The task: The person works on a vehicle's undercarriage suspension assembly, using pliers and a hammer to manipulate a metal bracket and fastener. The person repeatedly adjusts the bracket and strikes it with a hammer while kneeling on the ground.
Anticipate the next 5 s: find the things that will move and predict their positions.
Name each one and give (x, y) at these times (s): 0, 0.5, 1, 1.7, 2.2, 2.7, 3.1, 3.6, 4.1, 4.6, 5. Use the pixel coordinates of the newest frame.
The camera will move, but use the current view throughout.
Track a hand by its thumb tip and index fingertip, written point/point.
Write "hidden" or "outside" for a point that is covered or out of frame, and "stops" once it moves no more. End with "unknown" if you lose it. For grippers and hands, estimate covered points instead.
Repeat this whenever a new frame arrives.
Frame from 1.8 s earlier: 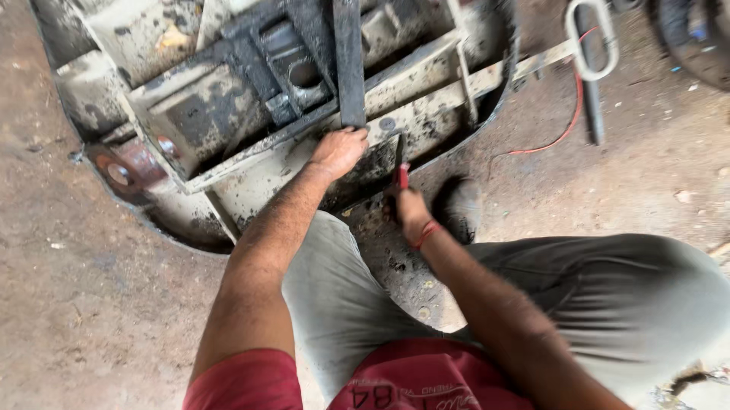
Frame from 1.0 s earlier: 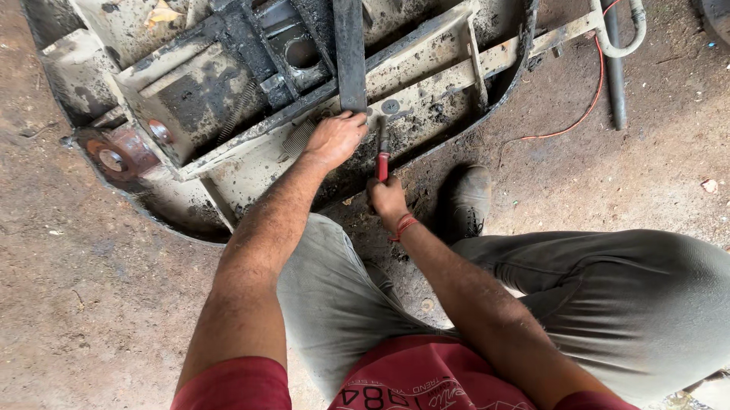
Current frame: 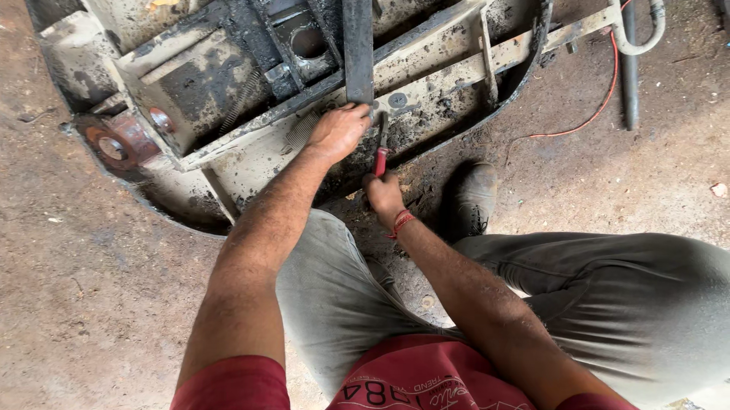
red-handled pliers: (380, 153) (397, 157) (378, 153) (388, 149) (381, 153) (402, 155) (404, 160) (382, 153) stops
left hand: (353, 135)/(365, 125) (333, 134)/(344, 122) (340, 136)/(337, 129) (343, 134)/(339, 131) (346, 136)/(339, 129) (342, 136)/(338, 129) (339, 138)/(333, 124) (324, 141)/(326, 131) (328, 141)/(327, 127) (326, 142)/(324, 125) (331, 138)/(329, 123)

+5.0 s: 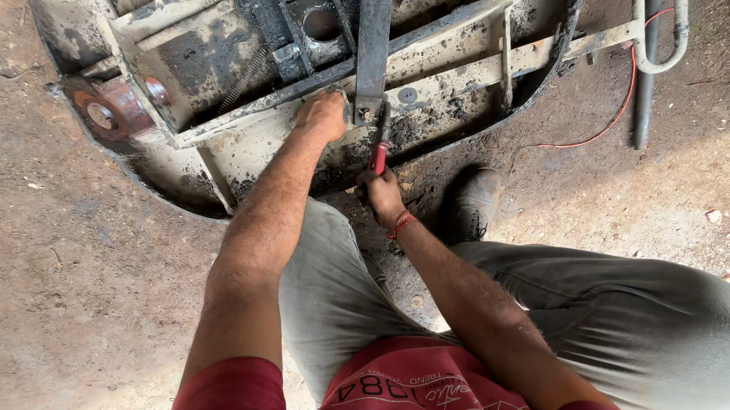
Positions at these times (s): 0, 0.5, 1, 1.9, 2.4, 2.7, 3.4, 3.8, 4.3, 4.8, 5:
red-handled pliers: (381, 148) (388, 158) (380, 157) (392, 155) (386, 158) (386, 156) (405, 161) (379, 155) (378, 155) (377, 163) (379, 171)
left hand: (335, 126)/(334, 110) (360, 116)/(346, 109) (362, 116)/(358, 110) (356, 113)/(352, 112) (351, 110)/(350, 108) (348, 138)/(346, 130) (332, 131)/(330, 121) (330, 128)/(326, 119) (325, 131)/(316, 116) stops
right hand: (361, 174)/(363, 171) (376, 163)/(370, 165) (367, 171)/(364, 174) (367, 176)/(367, 175) (366, 180)/(368, 180) (370, 180)/(375, 179) (374, 181)/(378, 181) (371, 179)/(374, 180) (363, 172)/(362, 173) (364, 183)/(366, 181) (365, 181)/(367, 181)

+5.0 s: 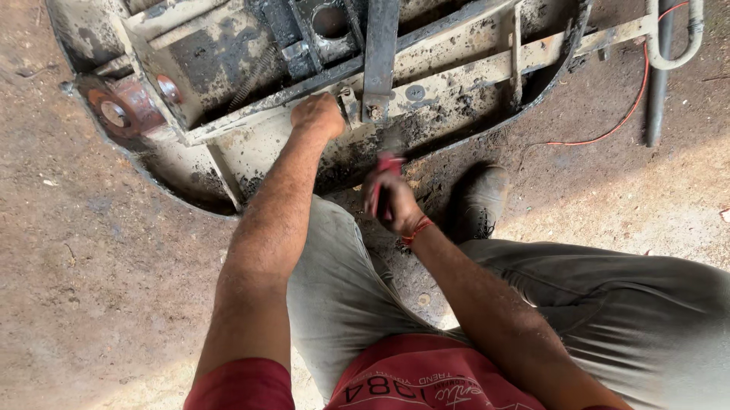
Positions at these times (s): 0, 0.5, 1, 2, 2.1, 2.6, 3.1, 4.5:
red-handled pliers: (387, 169) (383, 157) (399, 158) (463, 126) (460, 123) (509, 95) (481, 114) (424, 154)
left hand: (331, 126)/(323, 112) (331, 125)/(322, 108) (355, 124)/(350, 101) (452, 134)/(450, 139) (457, 128)/(456, 135) (381, 107)/(382, 106) (354, 128)/(366, 96) (349, 121)/(359, 98)
right hand: (373, 179)/(374, 179) (367, 179)/(369, 175) (388, 172)/(388, 168) (458, 132)/(484, 148) (455, 120)/(476, 138) (511, 106)/(529, 110) (498, 134)/(505, 135) (432, 156)/(427, 159)

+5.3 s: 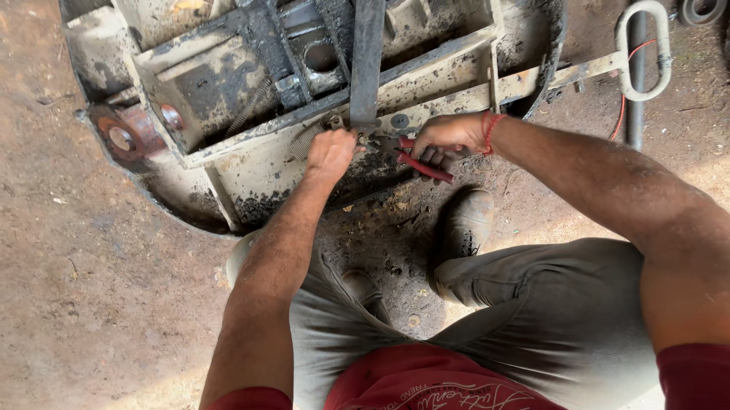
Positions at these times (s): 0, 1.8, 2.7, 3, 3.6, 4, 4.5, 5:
red-handled pliers: (413, 155) (542, 177) stops
left hand: (339, 145)/(341, 136) (366, 131)/(351, 126) (362, 128)/(354, 128) (357, 125)/(352, 116) (362, 145)/(341, 139) (361, 142)/(342, 138) (354, 152)/(346, 151) (353, 149)/(342, 141)
right hand: (412, 154)/(414, 165) (535, 170)/(538, 149) (465, 226)/(457, 205) (460, 221)/(457, 198) (456, 263)/(446, 252) (462, 253)/(437, 239) (458, 273)/(446, 253) (464, 258)/(437, 239)

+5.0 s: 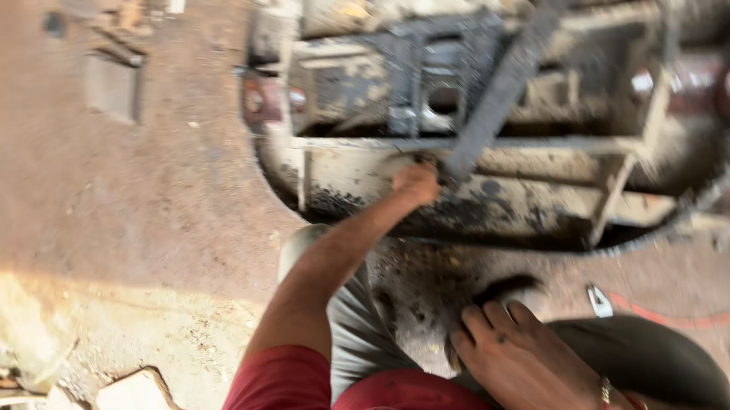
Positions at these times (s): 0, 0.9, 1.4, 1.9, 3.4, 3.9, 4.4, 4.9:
dark-handled steel hammer: hidden hidden hidden hidden (468, 292) (474, 267) (485, 268) (462, 262)
small dark metal piece: hidden hidden hidden (216, 163) (314, 214) hidden hidden hidden
left hand: (430, 188)/(425, 176) (435, 195)/(433, 173) (297, 277)/(297, 290) (222, 160)/(229, 166) (321, 222)/(327, 221) (386, 225)/(421, 205) (395, 228)/(420, 206) (394, 220)/(413, 207)
right hand: (474, 361)/(458, 327) (472, 365)/(469, 347) (387, 336)/(386, 331) outside (461, 275)/(467, 276) (465, 248)/(492, 236) (478, 253)/(503, 248) (458, 251)/(485, 241)

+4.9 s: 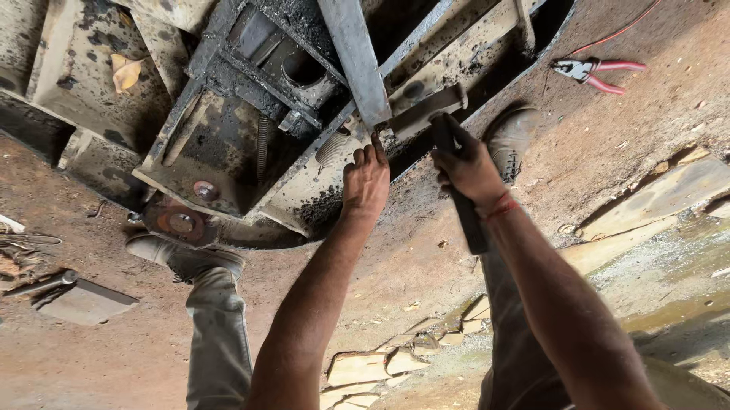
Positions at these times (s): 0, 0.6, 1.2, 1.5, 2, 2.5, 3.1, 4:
dark-handled steel hammer: (451, 155) (464, 146) (470, 151) (459, 158) (462, 152) (459, 152) (468, 168) (446, 162)
small dark metal piece: hidden hidden hidden hidden hidden hidden (351, 199) (371, 143)
left hand: (368, 162)/(370, 138) (367, 166)/(368, 140) (370, 165)/(368, 143) (366, 166)/(366, 143) (359, 142)/(364, 134) (362, 152)/(367, 134) (359, 189)/(358, 184) (379, 164)/(369, 127)
right hand: (442, 153)/(450, 116) (451, 147)/(464, 115) (453, 146)/(460, 112) (442, 157)/(447, 122) (446, 148)/(444, 140) (442, 151)/(441, 140) (452, 167)/(452, 159) (440, 156)/(442, 144)

